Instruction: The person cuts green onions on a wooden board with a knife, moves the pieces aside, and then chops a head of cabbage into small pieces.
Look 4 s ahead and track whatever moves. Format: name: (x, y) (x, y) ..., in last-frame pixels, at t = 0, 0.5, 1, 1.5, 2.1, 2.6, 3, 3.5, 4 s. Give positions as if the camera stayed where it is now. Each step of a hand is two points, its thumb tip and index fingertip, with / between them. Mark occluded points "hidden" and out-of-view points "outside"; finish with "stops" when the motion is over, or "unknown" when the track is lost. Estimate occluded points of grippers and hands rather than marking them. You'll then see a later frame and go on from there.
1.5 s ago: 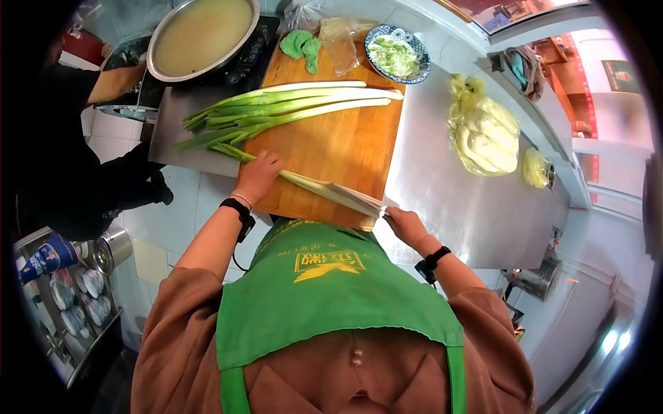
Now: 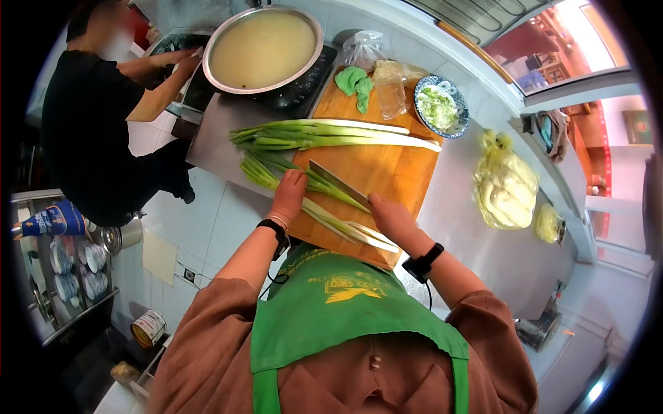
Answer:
kitchen cleaver: (340, 184) (321, 183) (376, 211) (368, 210) (386, 229) (372, 202) (354, 194) (345, 195) (361, 209)
bunch of split green onions: (309, 188) (304, 194) (321, 193) (326, 196) (327, 196) (322, 194) stops
left hand: (305, 183)/(306, 177) (297, 179)/(293, 167) (307, 178)/(313, 172) (307, 179)/(318, 171) (312, 186)/(321, 175) (308, 179)/(315, 171) stops
right hand: (372, 203)/(374, 200) (360, 198)/(353, 191) (409, 225)/(404, 217) (401, 228)/(400, 224) (416, 254)/(414, 247) (400, 224)/(404, 221) (385, 209)/(388, 205) (377, 209)/(379, 206) (391, 226)/(393, 222)

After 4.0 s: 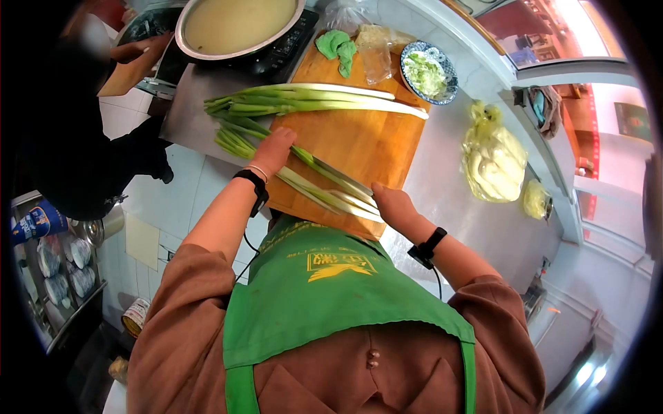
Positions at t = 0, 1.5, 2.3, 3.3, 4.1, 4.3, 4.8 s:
kitchen cleaver: (344, 177) (371, 196) (390, 180) (384, 179) (382, 168) (375, 158) (376, 160)
left hand: (285, 145)/(291, 140) (319, 157)/(324, 153) (340, 176)/(355, 154) (365, 179)/(372, 176) stops
right hand: (376, 195)/(379, 191) (398, 220)/(397, 214) (396, 209)/(400, 209) (402, 210)/(402, 199) (395, 198)/(400, 194) (389, 186)/(393, 185) (392, 188)/(395, 184)

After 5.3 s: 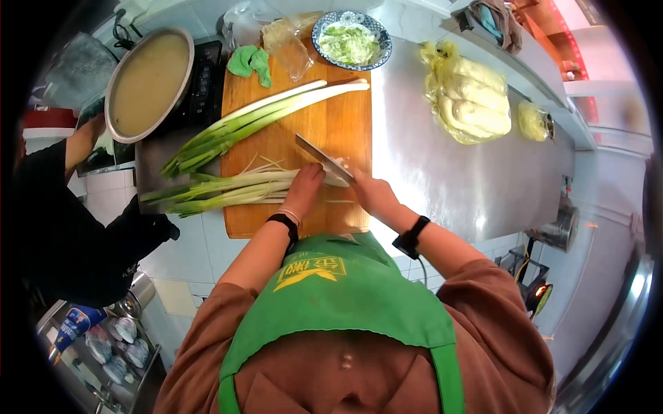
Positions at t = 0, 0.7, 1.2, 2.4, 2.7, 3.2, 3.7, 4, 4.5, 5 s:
kitchen cleaver: (325, 159) (318, 165) (316, 160) (321, 161) (332, 171) (319, 163) (324, 171) (330, 161) (329, 158) (325, 174)
right hand: (356, 180)/(354, 171) (354, 187)/(352, 182) (344, 184)/(346, 175) (355, 186)/(354, 179) (364, 198)/(362, 187) (353, 186)/(351, 181) (355, 190)/(357, 184) (364, 186)/(362, 180) (361, 181)/(362, 177) (357, 199)/(358, 194)

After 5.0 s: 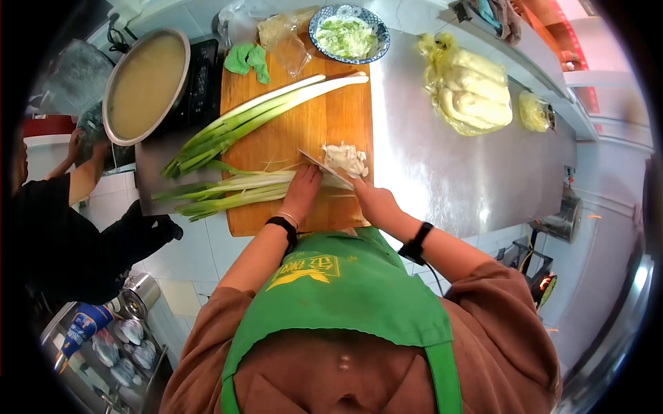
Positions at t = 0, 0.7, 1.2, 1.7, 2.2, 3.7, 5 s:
kitchen cleaver: (326, 169) (315, 159) (344, 159) (352, 158) (343, 167) (324, 166) (319, 168)
left hand: (313, 183)/(321, 172) (314, 185)/(321, 175) (302, 177)/(298, 161) (308, 180)/(307, 170) (322, 185)/(320, 161) (325, 186)/(329, 178) (317, 186)/(320, 179)
right hand: (359, 193)/(361, 188) (352, 179)/(348, 172) (368, 185)/(372, 178) (374, 188)/(377, 180) (369, 196)/(374, 192) (353, 187)/(357, 183) (350, 190)/(353, 186)

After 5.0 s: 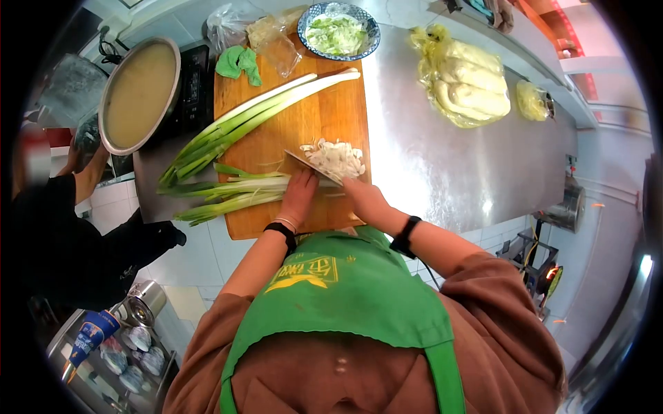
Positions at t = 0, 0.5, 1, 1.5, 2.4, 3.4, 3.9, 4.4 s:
kitchen cleaver: (314, 168) (306, 158) (331, 154) (326, 160) (312, 167) (318, 142) (340, 145) (331, 164)
left hand: (314, 186)/(316, 178) (313, 187)/(316, 178) (319, 206)/(323, 199) (306, 187)/(312, 174) (311, 185)/(317, 176) (318, 180)/(320, 172) (323, 181)/(324, 175) (323, 181)/(327, 174)
right hand: (347, 188)/(349, 185) (337, 181)/(340, 177) (358, 179)/(363, 172) (355, 188)/(359, 182) (348, 189)/(349, 183) (350, 159)/(354, 155) (369, 172)/(373, 167) (360, 190)/(362, 182)

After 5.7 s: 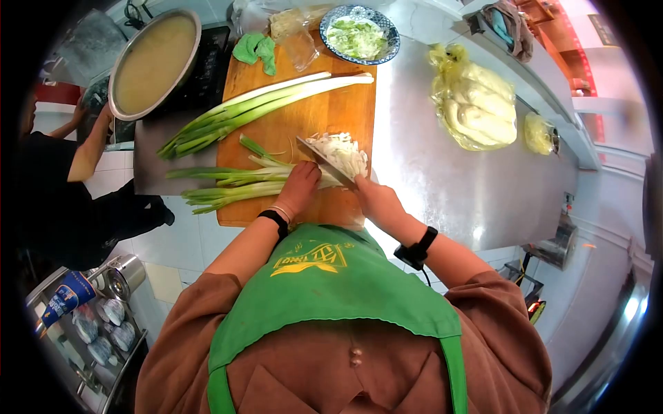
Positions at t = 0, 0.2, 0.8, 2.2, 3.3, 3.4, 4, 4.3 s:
kitchen cleaver: (326, 162) (313, 151) (312, 146) (304, 148) (310, 164) (298, 157) (318, 157) (305, 148)
bunch of split green onions: (251, 182) (249, 183) (248, 183) (244, 187) (240, 189) (239, 189) (252, 190) (250, 192)
left hand: (317, 178)/(319, 171) (317, 181)/(319, 174) (318, 179)/(318, 173) (307, 185)/(309, 172) (303, 182)/(303, 173) (303, 183)/(303, 173) (310, 180)/(315, 170) (309, 181)/(313, 172)
right hand: (361, 193)/(359, 184) (343, 182)/(345, 175) (340, 171)/(343, 164) (333, 176)/(336, 172) (340, 187)/(341, 183) (328, 182)/(331, 177) (349, 179)/(352, 174) (337, 173)/(340, 169)

